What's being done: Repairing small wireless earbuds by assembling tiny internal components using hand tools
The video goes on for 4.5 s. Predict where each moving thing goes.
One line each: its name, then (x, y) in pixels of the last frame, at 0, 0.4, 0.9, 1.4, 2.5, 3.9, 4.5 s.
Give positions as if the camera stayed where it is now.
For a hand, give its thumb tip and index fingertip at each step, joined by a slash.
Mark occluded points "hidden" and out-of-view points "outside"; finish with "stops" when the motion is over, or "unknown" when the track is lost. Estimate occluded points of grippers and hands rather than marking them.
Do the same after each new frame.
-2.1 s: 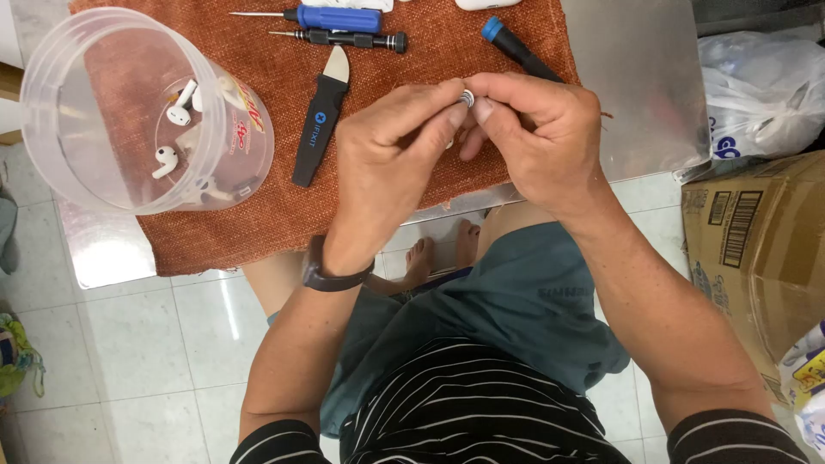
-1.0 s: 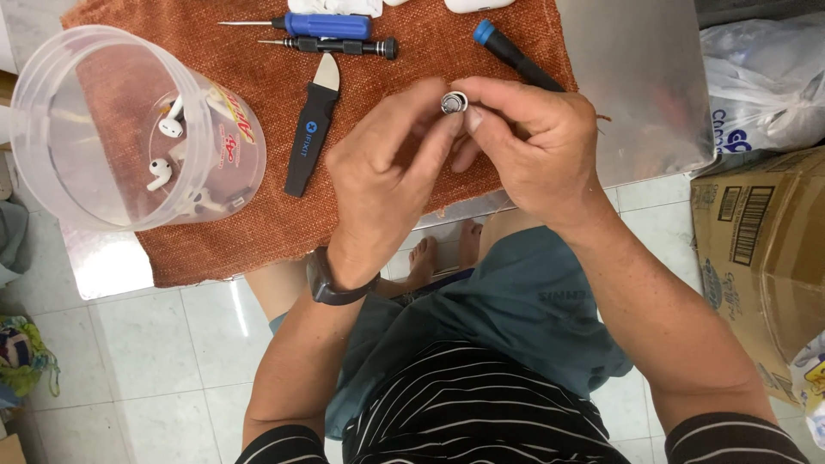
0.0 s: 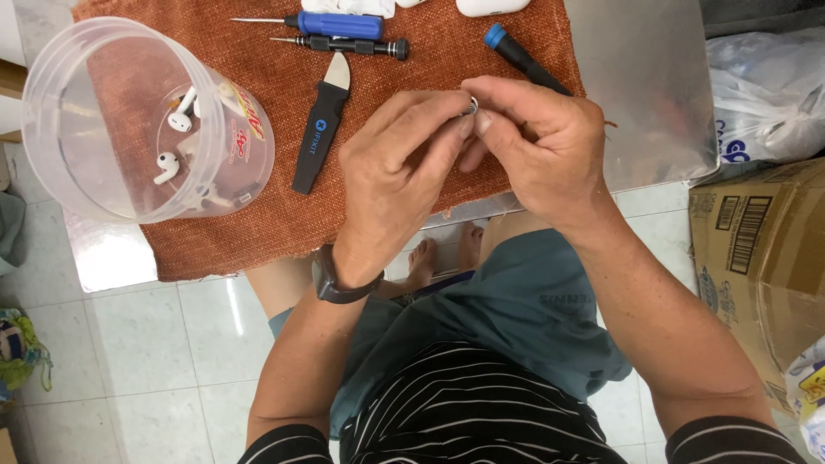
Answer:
opened white earbud body: (472, 106) (469, 105) (460, 123) (469, 111) (490, 83) (486, 89) (484, 94)
white earbud speaker cap: (448, 149) (448, 149) (448, 149) (448, 149) (435, 155) (353, 185) (409, 128)
tiny silver button battery: (468, 106) (469, 106) (463, 125) (471, 111) (492, 80) (486, 89) (483, 93)
left hand: (467, 118)/(469, 100) (467, 123)/(445, 72) (469, 128)/(455, 96) (476, 132)/(458, 95) (435, 159)/(438, 148) (339, 188)/(377, 181) (413, 142)/(412, 113)
right hand: (474, 111)/(464, 86) (477, 108)/(468, 83) (465, 127)/(464, 75) (478, 117)/(479, 68) (497, 92)/(494, 47) (496, 93)/(493, 47) (495, 101)/(498, 47)

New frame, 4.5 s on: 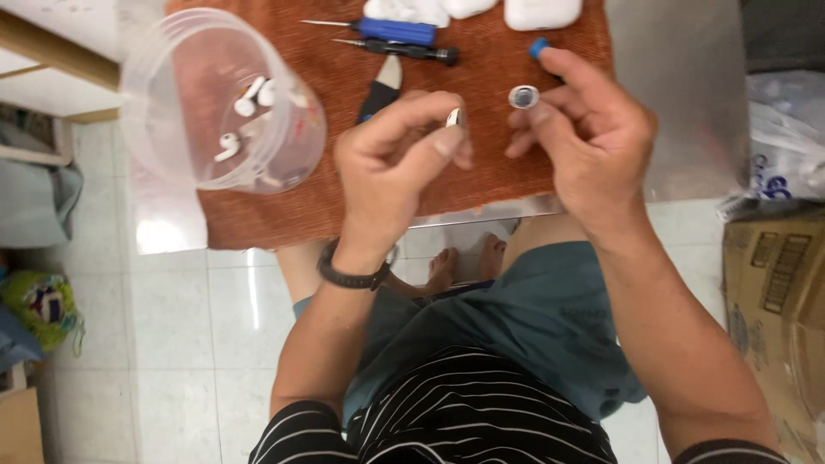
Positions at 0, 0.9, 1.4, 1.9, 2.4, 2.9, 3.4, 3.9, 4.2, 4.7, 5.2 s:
opened white earbud body: (523, 98) (518, 99) (528, 97) (508, 109) (511, 111) (512, 125) (514, 119) (518, 119) (511, 122) (512, 118) (513, 112)
white earbud speaker cap: (454, 119) (473, 141) (472, 150) (472, 150) hidden hidden hidden hidden hidden hidden hidden
tiny silver button battery: (523, 97) (518, 98) (528, 96) (506, 112) (507, 119) (509, 127) (515, 119) (511, 121) (509, 123) (513, 118) hidden
left hand: (456, 133)/(458, 105) (469, 145)/(475, 128) (434, 224)/(457, 197) (522, 122)/(504, 110) (510, 124)/(510, 113) (512, 141)/(505, 121) (506, 128)/(499, 113) (517, 134)/(515, 113) (513, 137)/(507, 114) (512, 130)/(503, 110) (512, 133)/(509, 120)
right hand: (534, 105)/(541, 55) (530, 107)/(531, 61) (537, 104)/(541, 58) (520, 110)/(537, 64) (517, 116)/(520, 97) (520, 126)/(507, 115) (522, 122)/(506, 107) (524, 122)/(505, 110) (524, 128)/(510, 110) (521, 122)/(507, 105) (520, 116)/(512, 96)

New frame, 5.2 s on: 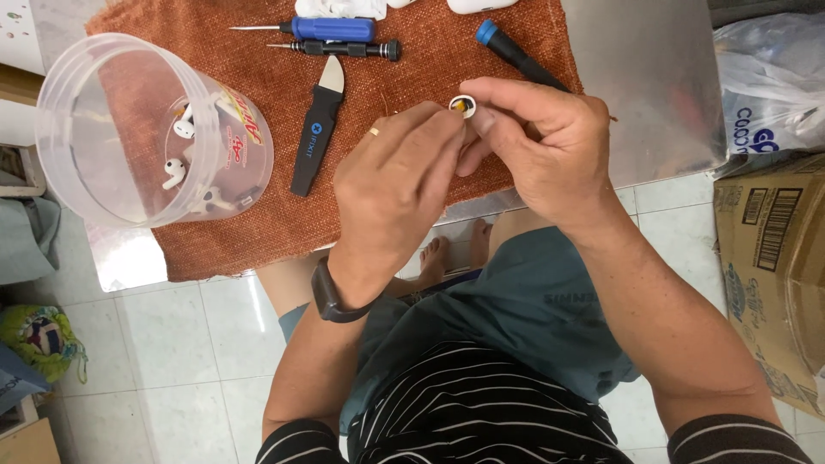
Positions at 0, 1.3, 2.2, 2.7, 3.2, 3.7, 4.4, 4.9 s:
opened white earbud body: (463, 107) (464, 110) (465, 109) (463, 143) (465, 151) (458, 139) stops
left hand: (464, 131)/(458, 118) (452, 111)/(451, 91) (465, 118)/(465, 105) (459, 143)/(478, 118) (461, 147)/(465, 137) (451, 139)/(460, 115) (459, 150)/(451, 150) (443, 131)/(448, 134)
right hand: (473, 110)/(461, 89) (479, 108)/(462, 93) (481, 108)/(463, 99) (483, 126)/(457, 132) (485, 132)/(458, 144) (480, 126)/(457, 129) (481, 136)/(453, 143) (476, 130)/(452, 131)

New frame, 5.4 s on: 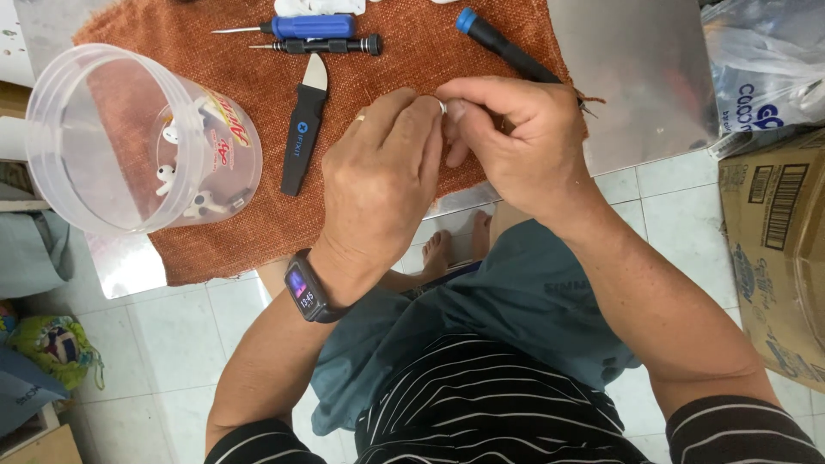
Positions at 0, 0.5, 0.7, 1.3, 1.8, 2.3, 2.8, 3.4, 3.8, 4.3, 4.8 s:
opened white earbud body: (442, 107) (441, 99) (447, 97) (455, 90) (451, 93) (454, 93) (454, 92) (452, 95) stops
left hand: (432, 110)/(431, 104) (437, 108)/(422, 92) (438, 102)/(431, 99) (437, 102)/(444, 98) (421, 110)/(420, 78) (448, 115)/(444, 85) (432, 111)/(428, 89) (456, 118)/(443, 115) (444, 114)/(434, 89) (441, 105)/(441, 82) (445, 110)/(441, 87)
right hand: (456, 98)/(433, 101) (457, 93)/(440, 89) (469, 91)/(450, 83) (476, 86)/(454, 74) (475, 86)/(458, 61) (477, 87)/(465, 55) (477, 88)/(461, 57) (473, 90)/(462, 53) (470, 94)/(460, 51) (469, 95)/(454, 72) (467, 92)/(448, 85)

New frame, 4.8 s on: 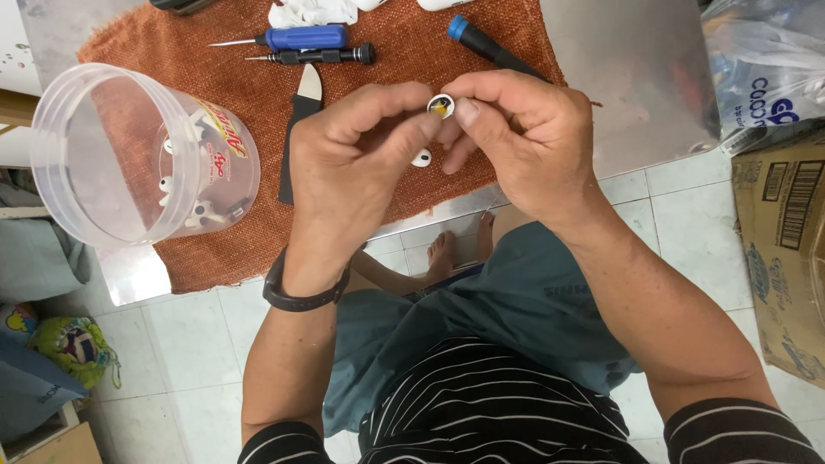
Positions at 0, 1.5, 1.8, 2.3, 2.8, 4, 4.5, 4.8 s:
opened white earbud body: (441, 107) (442, 105) (442, 112) (435, 117) (442, 113) (347, 176) (349, 165) (352, 166)
black screwdriver with blue cap: (494, 50) (494, 50) (494, 50) (494, 50) (494, 50) hidden (406, 161) (386, 183)
left hand: (436, 120)/(431, 97) (435, 124)/(435, 102) (433, 110)/(439, 106) (427, 111)/(406, 141) (448, 142)/(441, 137) (362, 181)/(352, 157) (365, 173)/(355, 140) (369, 172)/(359, 140)
right hand: (458, 101)/(440, 93) (460, 97)/(441, 99) (459, 103)/(437, 107) (453, 106)/(434, 114) (463, 102)/(438, 115) (550, 87)/(572, 103) (437, 151)/(415, 136) (400, 164)/(387, 154)

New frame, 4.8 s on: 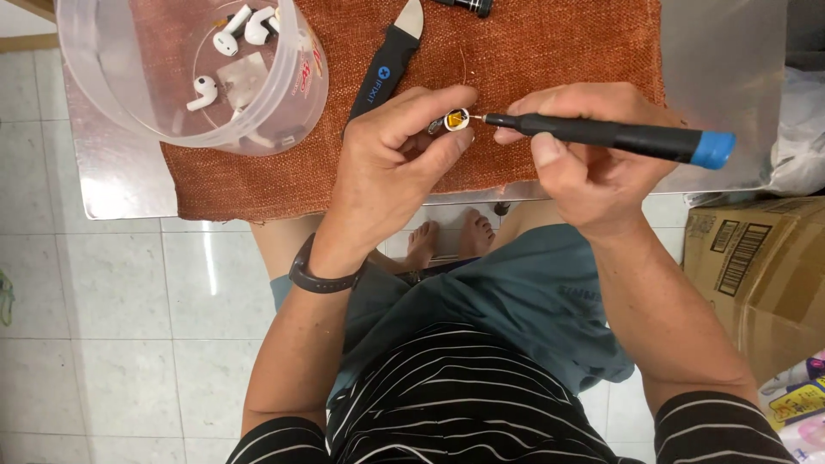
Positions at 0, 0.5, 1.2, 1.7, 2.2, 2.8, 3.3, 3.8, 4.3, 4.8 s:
black screwdriver with blue cap: (606, 134) (590, 143) (591, 145) (629, 142) (525, 127) (503, 119) (540, 104) (538, 102) (550, 100) (555, 105)
tiny silver button battery: (436, 126) (437, 129) (438, 131) (439, 129) (448, 136) (435, 131) (419, 124) hidden hidden hidden
left hand: (470, 132)/(477, 93) (468, 135)/(477, 96) (469, 136)/(479, 97) (472, 137)/(479, 99) (475, 146)/(477, 106) (446, 132)/(466, 102) (451, 137)/(443, 91) (442, 137)/(448, 101) (455, 127)/(459, 111) (465, 121)/(473, 101)
right hand: (533, 128)/(515, 114) (523, 135)/(500, 124) (525, 134)/(510, 132) (563, 137)/(558, 129) (465, 130)/(485, 112) (457, 119)/(482, 145) (465, 115)/(471, 94) (460, 128)/(467, 115) (483, 118)/(471, 116) (492, 117)/(475, 112)

